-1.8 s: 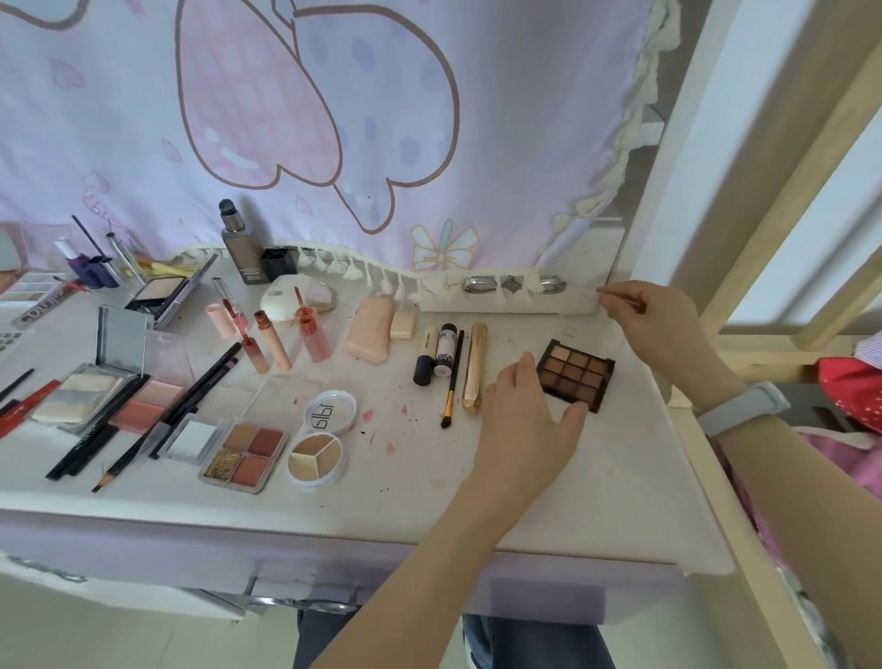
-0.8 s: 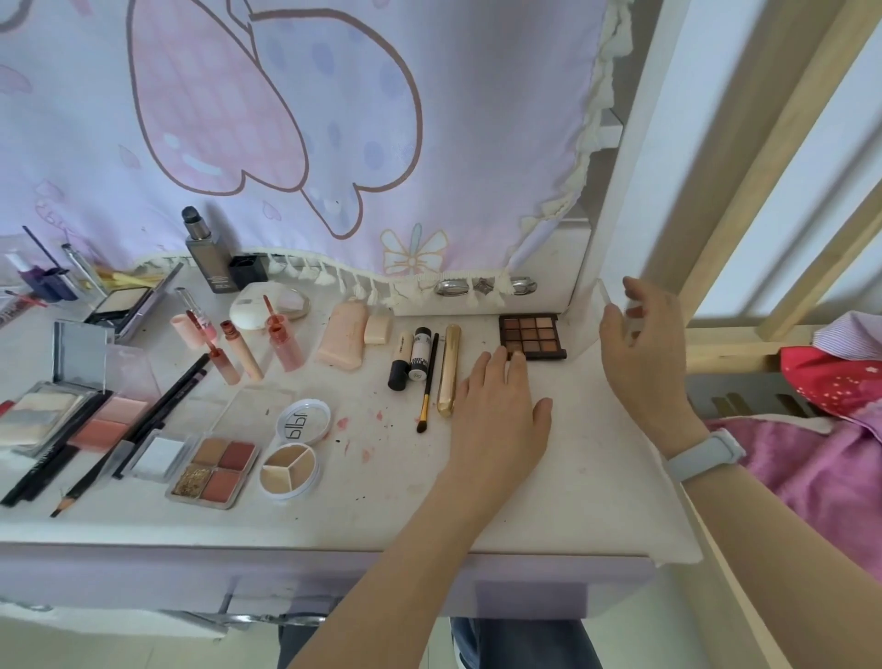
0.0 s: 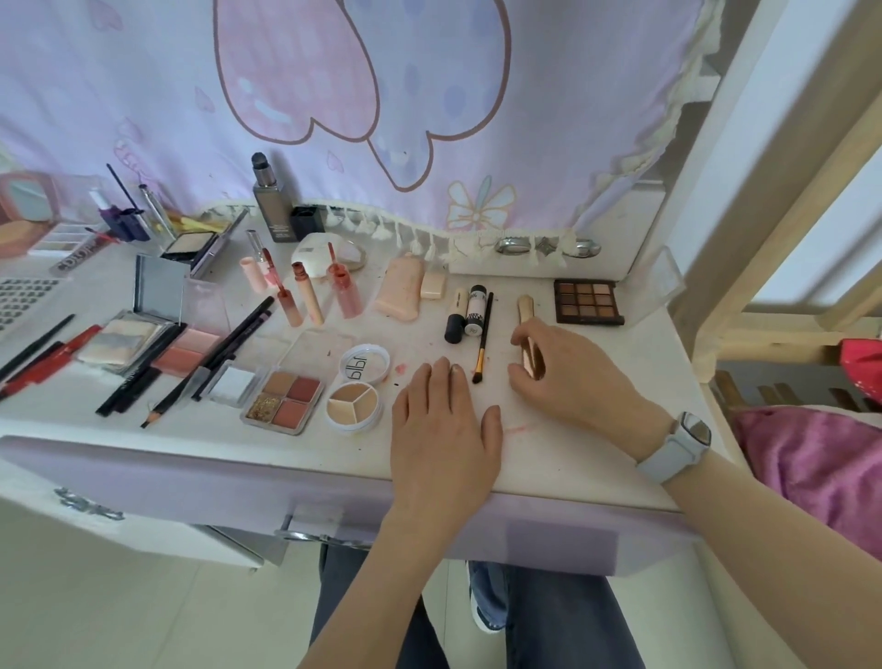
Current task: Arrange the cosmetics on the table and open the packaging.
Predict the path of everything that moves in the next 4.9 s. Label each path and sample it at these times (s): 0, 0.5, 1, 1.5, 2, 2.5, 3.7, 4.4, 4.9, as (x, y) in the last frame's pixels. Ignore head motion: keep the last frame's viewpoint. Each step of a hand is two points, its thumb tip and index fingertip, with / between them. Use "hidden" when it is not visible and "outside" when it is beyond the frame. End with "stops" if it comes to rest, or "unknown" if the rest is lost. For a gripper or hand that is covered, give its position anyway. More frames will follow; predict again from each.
gold mascara tube: (529, 345) (528, 370) (539, 383) (520, 381) (519, 372) (513, 378) (461, 351) (514, 352) (501, 343)
mascara wand with gold cap: (526, 308) (574, 363) (561, 365) (547, 366) (542, 357) (536, 362) (530, 349) (616, 321) (642, 305)
left hand: (490, 404)/(452, 362) (528, 394)/(497, 338) (549, 381)/(533, 379) (526, 393)/(513, 380) (520, 375)/(516, 366) (527, 382)/(511, 369) (489, 338)/(475, 313) (488, 342)/(501, 353) (474, 347)/(479, 344)
right hand: (505, 360)/(510, 337) (573, 325)/(563, 354) (557, 337)/(548, 330) (545, 329)/(536, 359) (543, 326)/(528, 333) (540, 332)/(530, 339) (537, 346)/(529, 332) (651, 307)/(630, 296) (684, 292)/(660, 287)

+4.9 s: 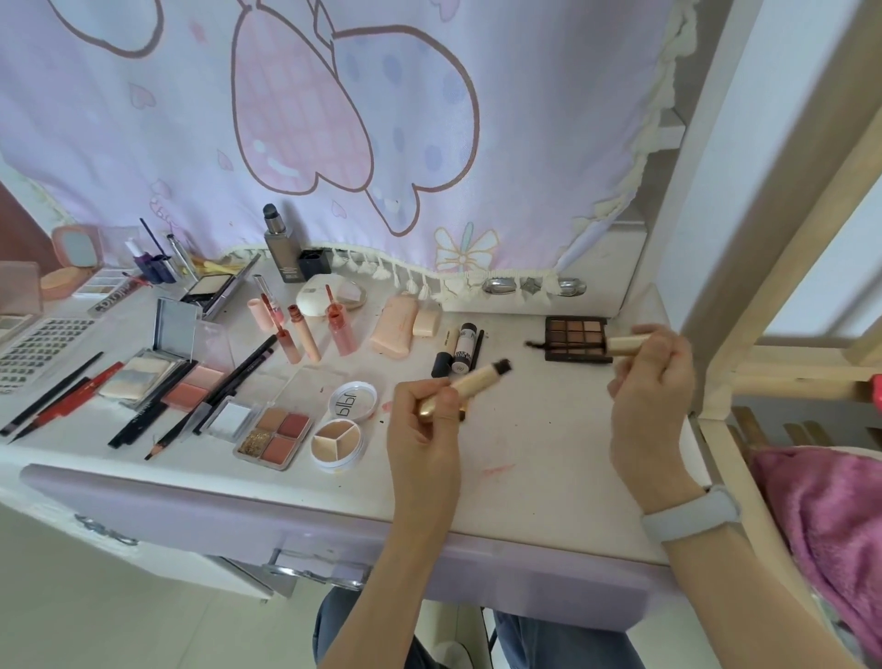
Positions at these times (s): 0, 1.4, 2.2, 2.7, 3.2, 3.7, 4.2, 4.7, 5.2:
gold mascara tube: (466, 386) (521, 379) (512, 386) (485, 398) stops
mascara wand with gold cap: (620, 345) (578, 395) (584, 395) hidden hidden hidden (586, 397) stops
cream lip gloss tube: (449, 341) (449, 341) (449, 341) (447, 364) (445, 391) (442, 422) (446, 418) (448, 415) (430, 398)
black lip gloss applicator cap: (441, 364) (441, 364) (441, 364) (441, 364) (421, 361) (455, 398) (459, 408) (461, 404) (494, 344)
left hand: (444, 389)/(450, 386) (514, 388)/(496, 393) (499, 407)/(490, 384) (452, 447)/(441, 429) (454, 439)/(443, 422) (452, 427)/(439, 399) (428, 420)/(441, 406) (430, 420)/(439, 407) (413, 408)/(426, 400)
right hand: (660, 333)/(632, 329) (587, 409)/(585, 376) (574, 388)/(584, 363) (445, 358)/(422, 339) (426, 347)/(415, 348) (446, 372)/(460, 383) (453, 388)/(451, 392) (459, 389)/(430, 383) (495, 339)/(467, 331)

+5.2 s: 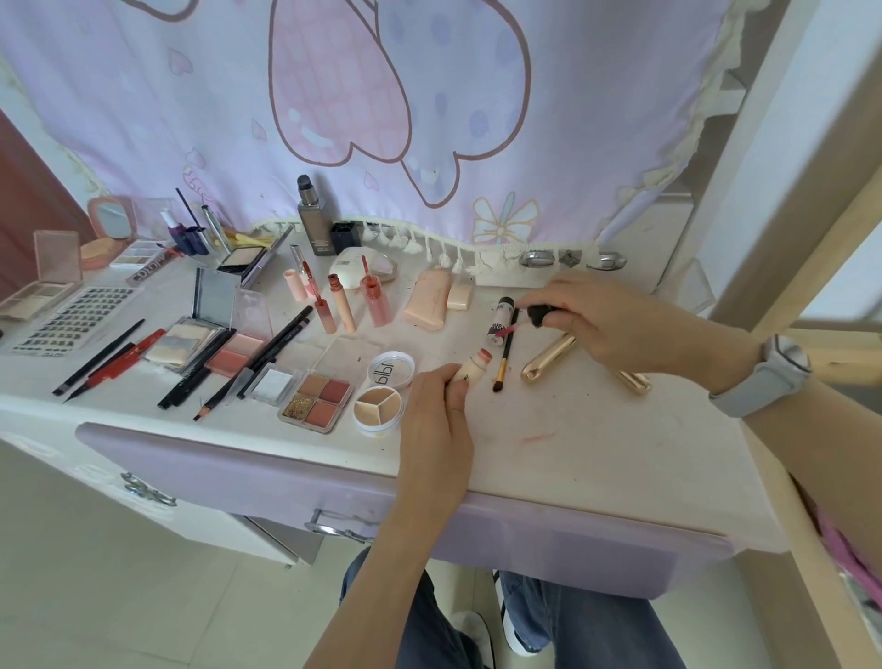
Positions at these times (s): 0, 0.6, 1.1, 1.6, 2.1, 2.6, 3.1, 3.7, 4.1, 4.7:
cream lip gloss tube: (471, 368) (408, 295) (413, 316) stops
black lip gloss applicator cap: (539, 314) (495, 272) (451, 316) (445, 330) stops
white and black lip tint tube: (498, 328) (498, 328) (497, 327) (497, 326) (497, 324) (549, 338) (546, 364) (495, 380) (489, 379) (496, 382)
black applicator cap with white label: (506, 305) hidden hidden hidden hidden (529, 318) (558, 319) (521, 358) stops
left hand: (456, 376)/(468, 369) (420, 300)/(414, 295) (418, 319)/(413, 313) (413, 320)/(399, 293) (490, 377)/(490, 351) (490, 397)/(489, 374) (501, 407)/(495, 369) (493, 386)/(490, 382) (478, 381)/(488, 414) (485, 383)/(485, 414)
right hand: (539, 310)/(509, 302) (494, 280)/(478, 277) (446, 322)/(448, 315) (458, 321)/(465, 291) (478, 337)/(486, 304) (532, 334)/(516, 301) (540, 322)/(553, 312) (507, 358)/(507, 362) (506, 363)/(494, 353) (518, 356)/(485, 322)

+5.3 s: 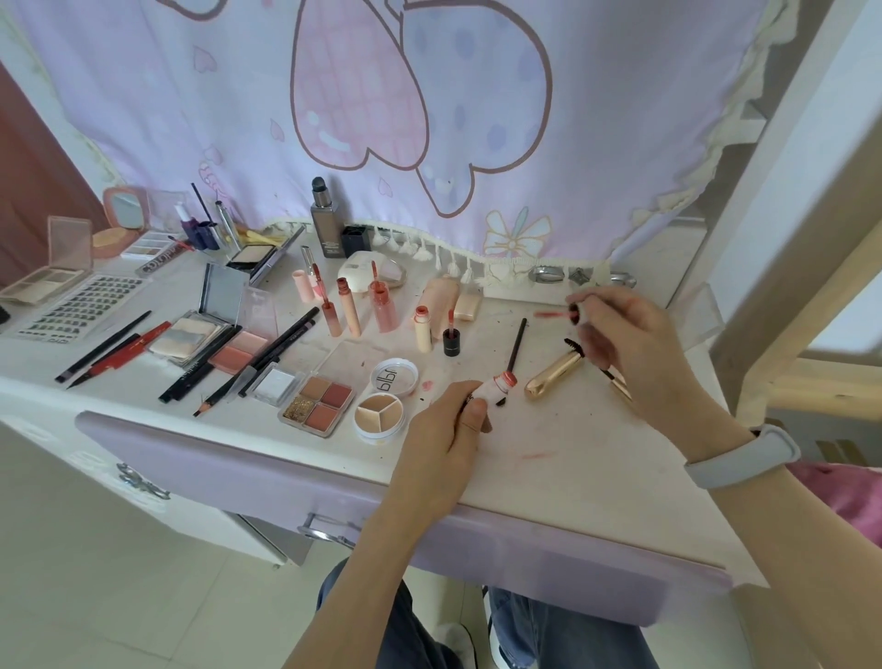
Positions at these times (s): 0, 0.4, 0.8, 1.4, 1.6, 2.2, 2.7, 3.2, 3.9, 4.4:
white and black lip tint tube: (493, 390) (441, 347) (424, 327) (440, 347) (440, 349) (440, 353) (440, 353) (440, 353) (440, 353) hidden
black applicator cap with white label: (577, 313) (544, 315) (489, 337) (471, 363) (471, 363) (471, 363) (471, 363) (471, 363) (471, 363) hidden
black and gold makeup brush: (515, 350) (515, 350) (515, 350) (515, 350) (515, 350) (494, 408) (443, 329) (154, 345) (210, 178) hidden
left hand: (478, 395)/(498, 412) (459, 355)/(459, 351) (437, 331)/(432, 329) (440, 345)/(435, 332) (438, 354)/(423, 326) (468, 453)/(469, 437) (463, 367)/(463, 342) (272, 336)/(290, 342) (142, 332)/(54, 330) (126, 330)/(46, 330)
right hand: (580, 301)/(571, 303) (543, 313)/(523, 307) (480, 334)/(476, 331) (473, 346)/(477, 323) (496, 363)/(495, 352) (528, 388)/(522, 398) (453, 294)/(455, 300) (329, 359)/(313, 366) (298, 188)/(286, 188) (254, 197)/(264, 203)

